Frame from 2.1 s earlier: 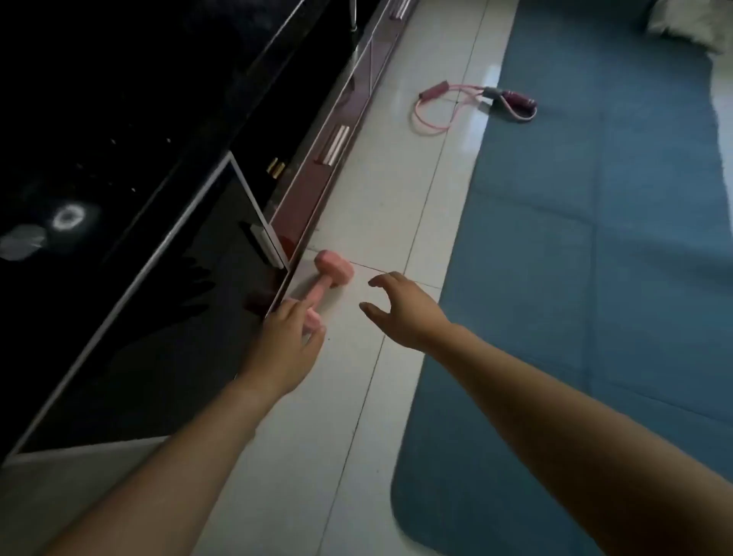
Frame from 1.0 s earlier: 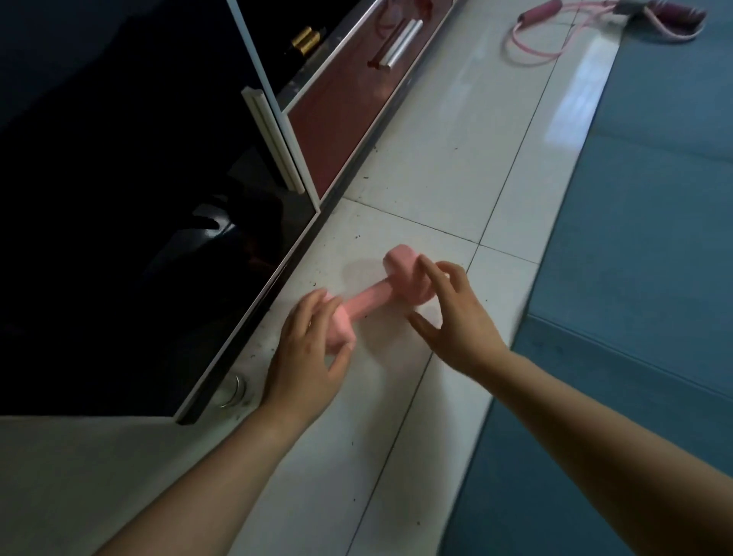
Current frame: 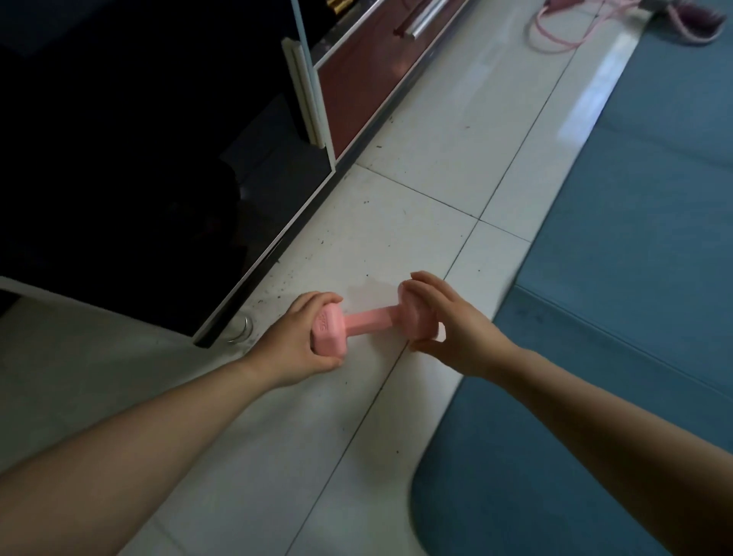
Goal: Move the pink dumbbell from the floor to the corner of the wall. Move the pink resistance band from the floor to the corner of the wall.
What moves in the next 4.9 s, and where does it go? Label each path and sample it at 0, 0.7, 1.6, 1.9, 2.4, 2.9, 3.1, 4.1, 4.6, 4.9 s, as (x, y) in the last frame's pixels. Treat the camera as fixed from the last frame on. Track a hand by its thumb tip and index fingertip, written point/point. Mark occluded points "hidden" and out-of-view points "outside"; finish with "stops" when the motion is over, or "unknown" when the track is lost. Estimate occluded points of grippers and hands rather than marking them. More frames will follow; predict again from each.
pink dumbbell: (372, 320) (109, 522) outside outside outside outside outside outside hidden hidden
left hand: (341, 361)/(344, 299) outside/(115, 491) outside outside outside outside outside (114, 415)/(134, 390) (408, 290)/(394, 260) outside/(651, 65)
right hand: (411, 343)/(406, 279) (210, 498)/(183, 419) outside outside outside outside outside (235, 463)/(276, 400) (496, 330)/(506, 267) outside

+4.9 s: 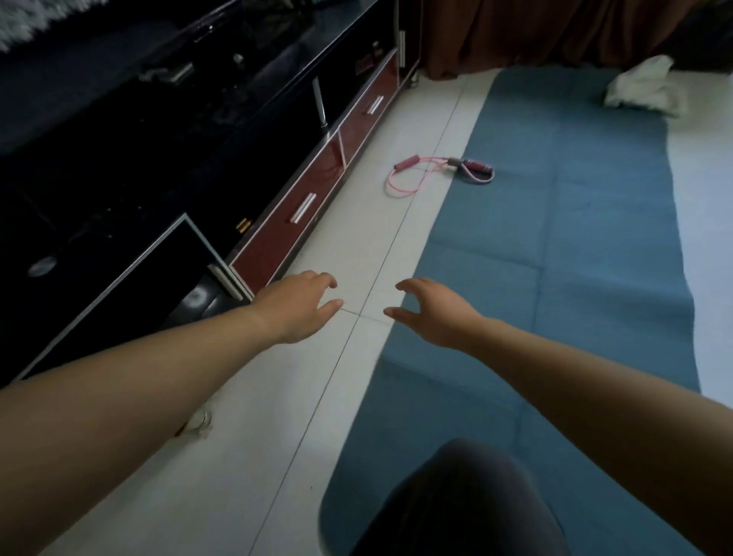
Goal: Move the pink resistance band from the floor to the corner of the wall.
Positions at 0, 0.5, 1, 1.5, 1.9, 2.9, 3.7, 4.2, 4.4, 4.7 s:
pink resistance band: (443, 163) (443, 163) (443, 163) (443, 163) (443, 163) (437, 193) (430, 251) (352, 286) (267, 318) (210, 390)
left hand: (342, 299)/(335, 282) (429, 206)/(421, 197) (435, 212)/(431, 206) (434, 220)/(430, 204) (435, 216)/(431, 209) (445, 192)/(443, 185) (438, 252)/(438, 246) (360, 293)/(355, 282) (276, 328)/(274, 309) (211, 405)/(209, 381)
right hand: (384, 309)/(398, 284) (454, 248)/(470, 243) (459, 216)/(474, 211) (452, 221)/(467, 208) (453, 223)/(467, 213) (454, 222)/(468, 214) (456, 270)/(479, 253) (384, 298)/(402, 265) (320, 334)/(338, 289) (259, 392)/(265, 344)

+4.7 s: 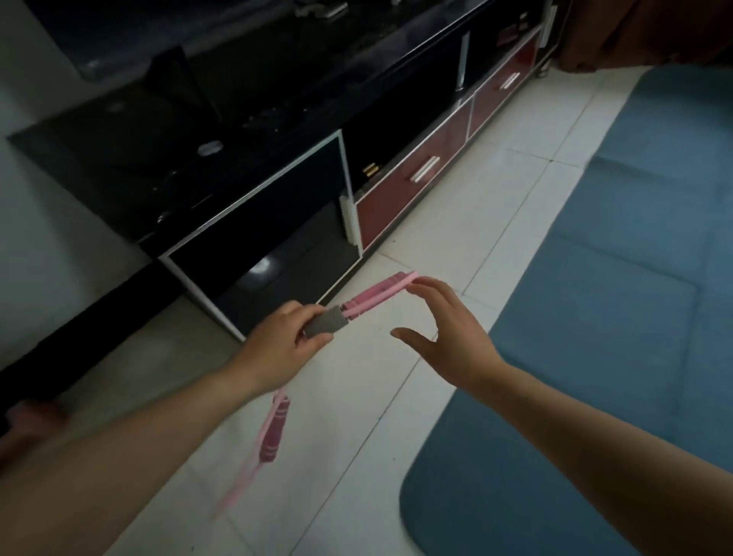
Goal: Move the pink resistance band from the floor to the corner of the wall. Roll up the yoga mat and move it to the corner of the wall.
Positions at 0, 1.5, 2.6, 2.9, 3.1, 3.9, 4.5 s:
pink resistance band: (321, 323) (63, 439) hidden hidden hidden hidden hidden
blue and green yoga mat: (630, 287) (630, 287) (630, 287) (630, 287) (630, 287) (630, 287) (685, 346)
left hand: (329, 335)/(327, 311) (56, 440)/(50, 418) (432, 379)/(433, 343) (529, 381)/(529, 347) (533, 402)/(537, 370) (501, 379)/(493, 346) (496, 359)/(486, 334)
right hand: (391, 329)/(401, 280) (115, 443)/(139, 401) (494, 398)/(519, 362) (558, 428)/(583, 405) (597, 453)/(625, 426) (569, 455)/(605, 429) (572, 458)/(617, 438)

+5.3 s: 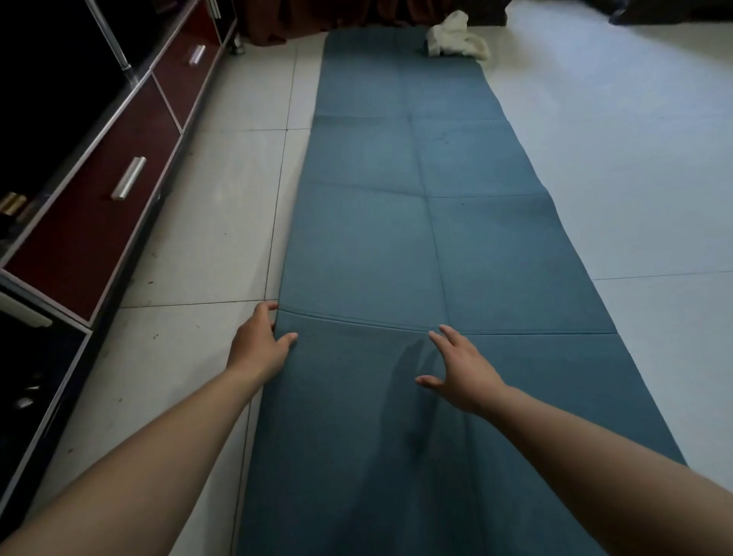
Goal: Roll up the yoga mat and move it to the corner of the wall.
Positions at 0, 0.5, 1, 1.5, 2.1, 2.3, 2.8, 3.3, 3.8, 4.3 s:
blue and green yoga mat: (435, 246) (434, 346) (434, 346) (434, 346) (434, 346) (435, 346) (434, 314) (430, 258) (429, 258) (429, 266)
left hand: (296, 331)/(279, 304) (259, 406)/(237, 373) (324, 525)/(348, 471) (363, 540)/(379, 475) (361, 538)/(378, 479) (360, 540)/(376, 479) (396, 476)/(397, 420) (379, 377)/(380, 365) (367, 345)/(366, 331) (396, 426)/(387, 351)
right hand: (413, 375)/(431, 325) (394, 407)/(401, 346) (407, 532)/(412, 452) outside/(447, 524) outside/(447, 525) outside/(444, 529) outside/(462, 553) (454, 369)/(449, 357) (429, 400)/(432, 334) (441, 411)/(441, 353)

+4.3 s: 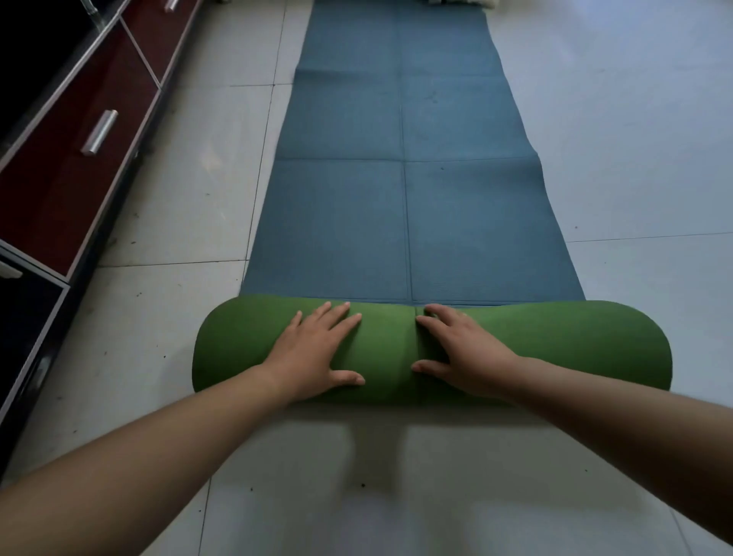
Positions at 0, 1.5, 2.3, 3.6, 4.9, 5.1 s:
blue and green yoga mat: (408, 224) (412, 235) (413, 238) (403, 194) (416, 178) (411, 181)
left hand: (365, 378)/(360, 307) (365, 401)/(370, 342) (360, 418)/(364, 386) (371, 304)/(369, 276) (408, 259)/(409, 234) (396, 246)/(395, 226)
right hand: (409, 363)/(414, 309) (433, 397)/(426, 339) (443, 409)/(431, 378) (422, 318)/(417, 276) (443, 260)/(464, 255) (435, 247)/(449, 234)

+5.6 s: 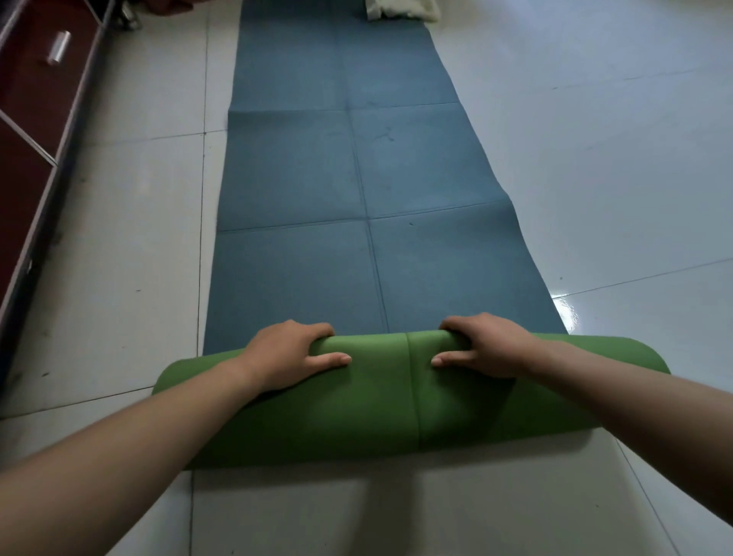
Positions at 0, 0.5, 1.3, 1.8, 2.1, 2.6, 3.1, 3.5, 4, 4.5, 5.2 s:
blue and green yoga mat: (376, 264) (370, 264) (386, 215) (388, 206) (378, 189) (356, 153) (367, 131) (372, 121) (363, 114) (343, 101) (352, 83)
left hand: (349, 356)/(334, 343) (345, 330)/(339, 317) (360, 327)/(355, 281) (348, 312)/(351, 252) (355, 264)/(358, 227) (360, 233)/(359, 185) (367, 208)/(347, 164) (357, 187)/(346, 146) (354, 177)/(352, 135) (340, 137)/(335, 118) (327, 134)/(320, 108)
right hand: (429, 359)/(441, 337) (415, 359)/(419, 317) (390, 300)/(384, 251) (395, 267)/(400, 253) (406, 265)/(408, 226) (383, 228)/(397, 200) (374, 163)/(380, 156) (379, 153)/(382, 145) (393, 184)/(391, 131) (379, 134)/(389, 110) (358, 121)/(366, 102)

